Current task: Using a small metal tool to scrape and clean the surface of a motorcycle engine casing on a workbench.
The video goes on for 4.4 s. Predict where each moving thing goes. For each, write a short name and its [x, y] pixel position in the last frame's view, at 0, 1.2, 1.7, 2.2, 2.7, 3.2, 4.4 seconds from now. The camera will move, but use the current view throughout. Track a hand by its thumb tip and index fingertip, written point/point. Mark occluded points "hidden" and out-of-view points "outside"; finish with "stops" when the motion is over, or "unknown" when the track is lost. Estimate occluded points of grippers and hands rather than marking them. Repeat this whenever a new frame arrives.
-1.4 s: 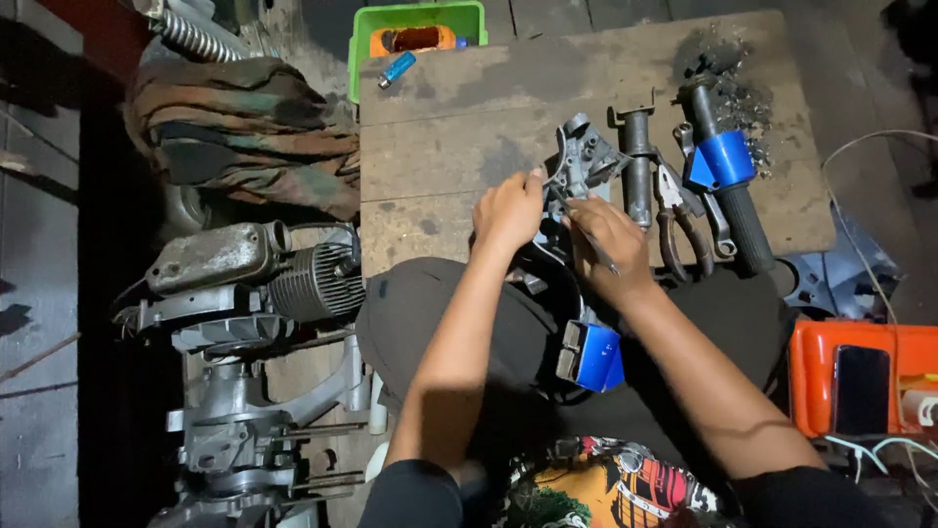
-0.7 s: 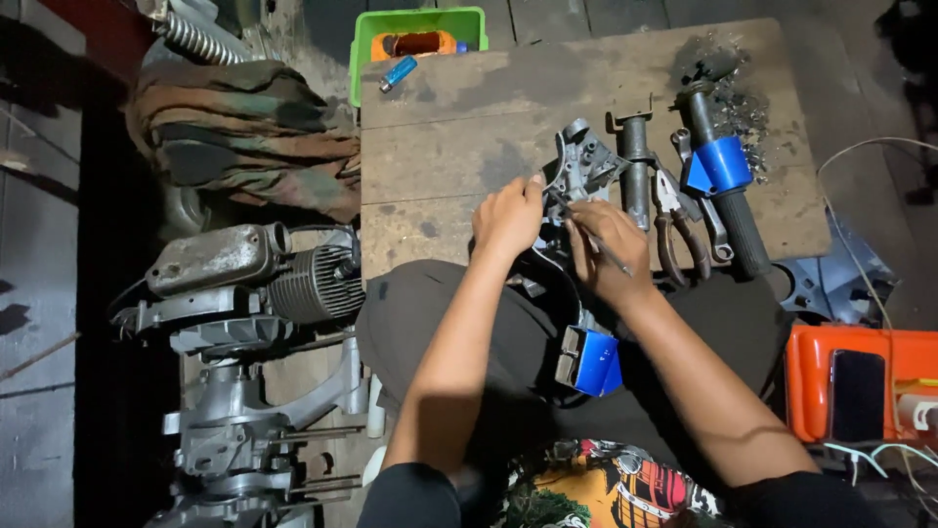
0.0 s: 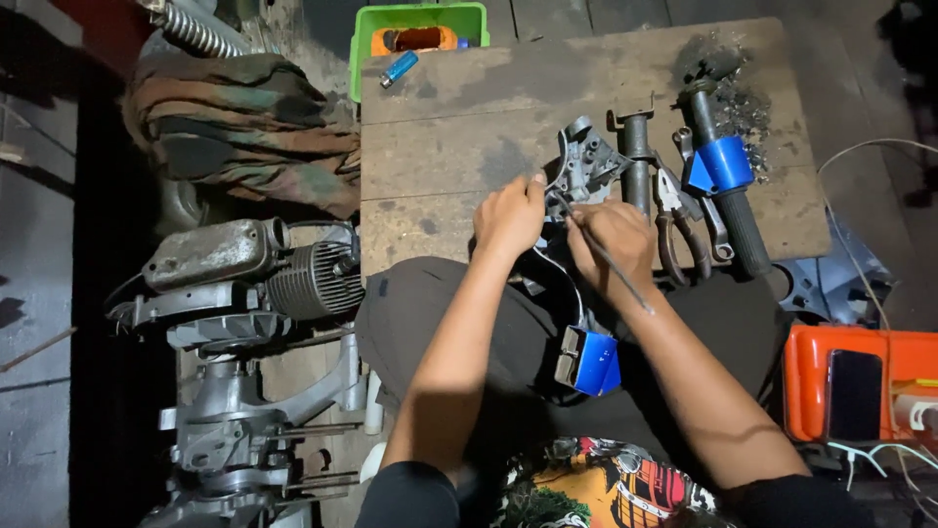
thin metal scraping tool: [604, 255] [599, 255] [603, 252] [616, 245] [616, 244] [615, 238] [611, 233]

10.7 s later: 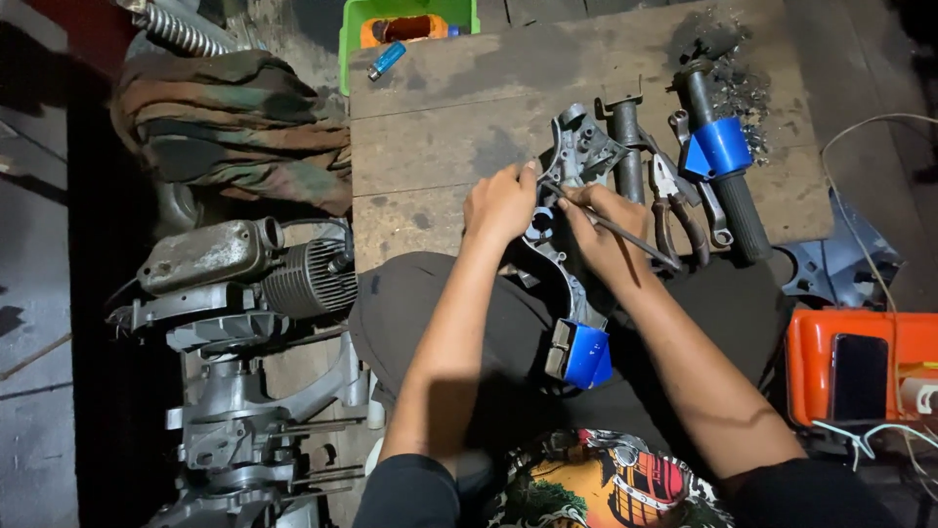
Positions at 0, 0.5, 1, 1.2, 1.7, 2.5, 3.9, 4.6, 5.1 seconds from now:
thin metal scraping tool: [616, 229] [616, 229] [612, 234] [614, 237] [628, 219] [601, 242] [600, 212] [597, 218] [636, 210]
left hand: [529, 167]/[518, 177] [528, 167]/[518, 177] [528, 167]/[519, 179] [531, 167]/[519, 179] [530, 168]/[519, 180] [522, 178]/[517, 175] [522, 173]/[535, 176] stops

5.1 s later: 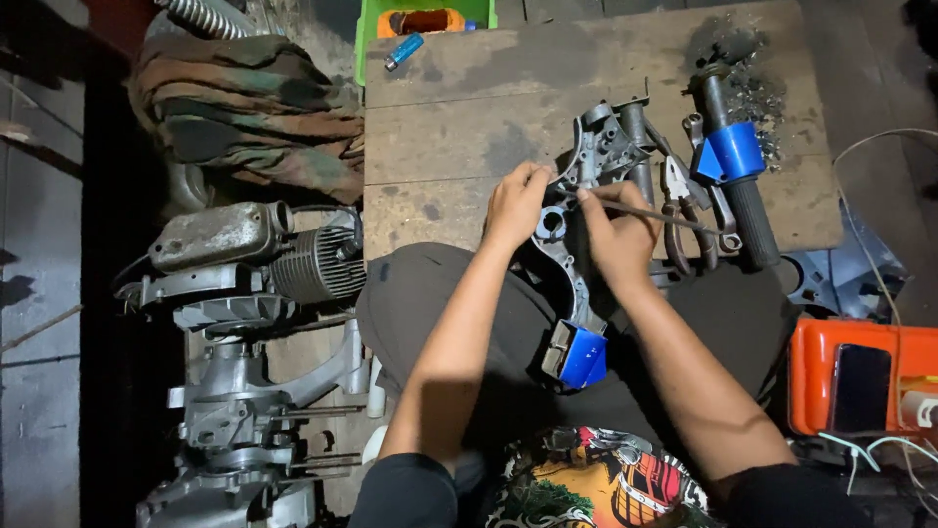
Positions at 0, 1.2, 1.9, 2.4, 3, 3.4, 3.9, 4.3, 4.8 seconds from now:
thin metal scraping tool: [645, 214] [625, 193] [623, 206] stops

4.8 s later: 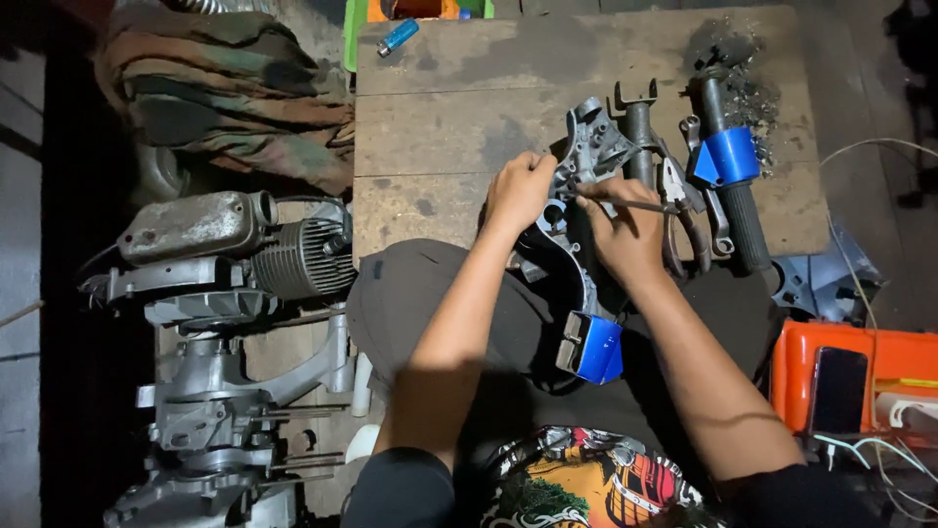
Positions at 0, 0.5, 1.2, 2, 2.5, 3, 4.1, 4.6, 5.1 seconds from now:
thin metal scraping tool: [623, 202] [620, 203] [641, 201] [616, 207] [671, 200] [639, 212] [624, 226] [612, 237] [615, 232]
left hand: [551, 159]/[547, 174] [552, 160]/[548, 174] [544, 147]/[540, 157] [546, 152]/[542, 160] [552, 155]/[547, 165] stops
right hand: [577, 201]/[583, 196] [571, 200]/[579, 195] [587, 193]/[589, 184] [571, 200]/[568, 191] [630, 183]/[632, 182] [596, 190]/[601, 189] [590, 199]/[597, 200] stops

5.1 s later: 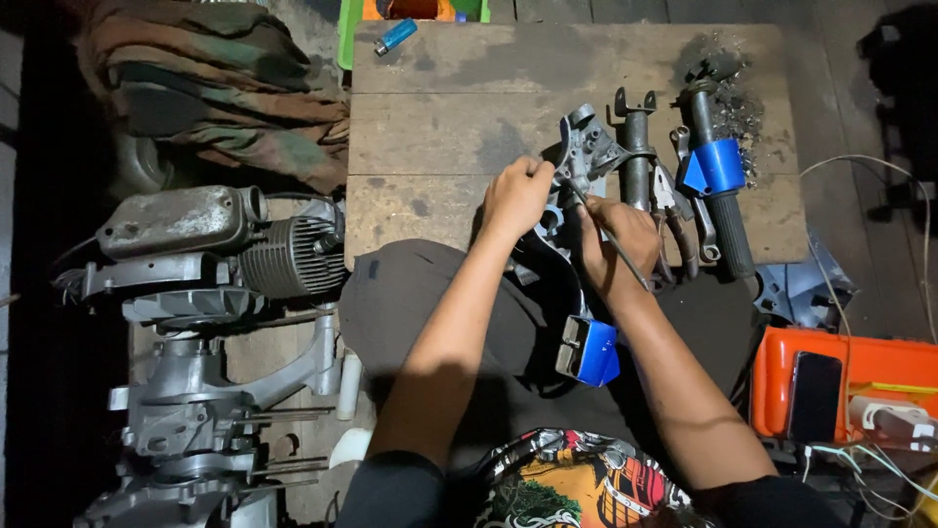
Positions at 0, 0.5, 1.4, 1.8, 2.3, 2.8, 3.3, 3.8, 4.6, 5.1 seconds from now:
thin metal scraping tool: [610, 239] [648, 237] [639, 255] [621, 256] [664, 198] [634, 126] [653, 81] [608, 78] [663, 131] [635, 149]
left hand: [548, 167]/[542, 178] [546, 173]/[537, 176] [550, 188]/[538, 191] [552, 189]/[537, 191] [548, 188]/[534, 190] [542, 185]/[533, 191] stops
right hand: [580, 206]/[589, 213] [616, 203]/[614, 211] [616, 213]/[614, 216] [603, 224]/[592, 216] [633, 176]/[634, 166] [607, 132]/[612, 129] [620, 100]/[615, 100] [603, 109]/[598, 102] [625, 137]/[628, 130] [605, 153]/[616, 146]

